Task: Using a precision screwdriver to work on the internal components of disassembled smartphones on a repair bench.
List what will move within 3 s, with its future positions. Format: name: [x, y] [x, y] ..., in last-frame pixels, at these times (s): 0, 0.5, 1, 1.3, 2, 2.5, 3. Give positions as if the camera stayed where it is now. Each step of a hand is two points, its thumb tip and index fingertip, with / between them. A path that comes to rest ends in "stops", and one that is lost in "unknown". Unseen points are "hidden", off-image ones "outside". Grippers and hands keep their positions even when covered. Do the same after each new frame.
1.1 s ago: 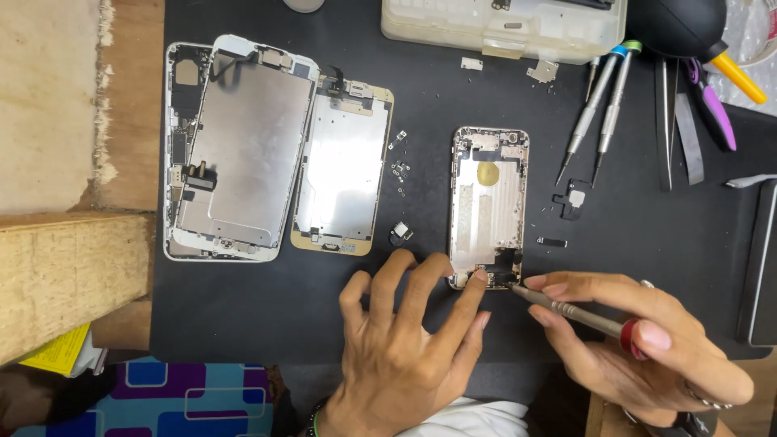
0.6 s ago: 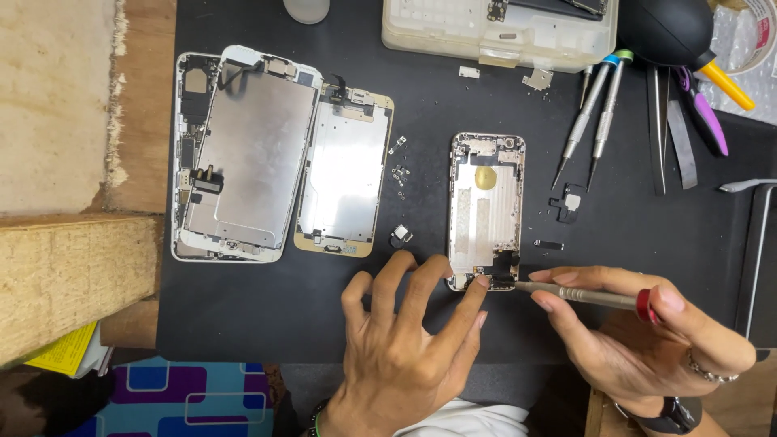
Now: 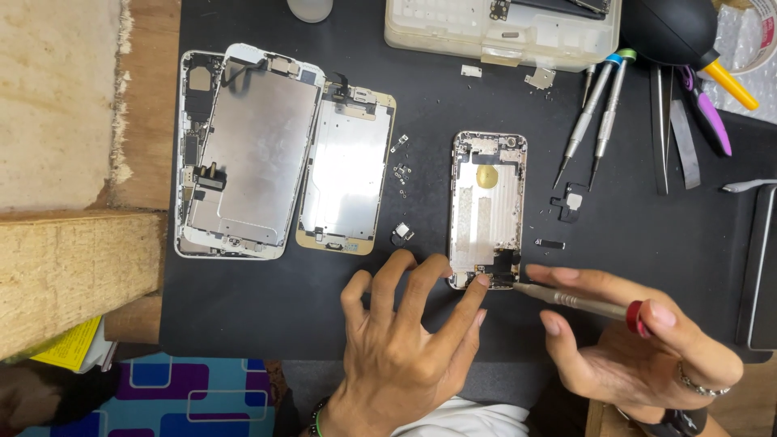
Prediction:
silver precision screwdriver with red cap: [580, 303] [571, 302] [571, 313] [662, 281] [643, 259] [646, 259] [672, 291]
left hand: [476, 308]/[481, 279] [478, 309]/[482, 279] [477, 307]/[485, 277] [475, 307]/[487, 277] [476, 307]/[478, 282] [481, 309]/[484, 285] [554, 322]/[532, 292]
right hand: [608, 307]/[557, 298] [539, 309]/[640, 311] [536, 309]/[628, 315] [611, 275]/[753, 264] [608, 261]/[724, 232] [612, 264]/[730, 239] [635, 296]/outside

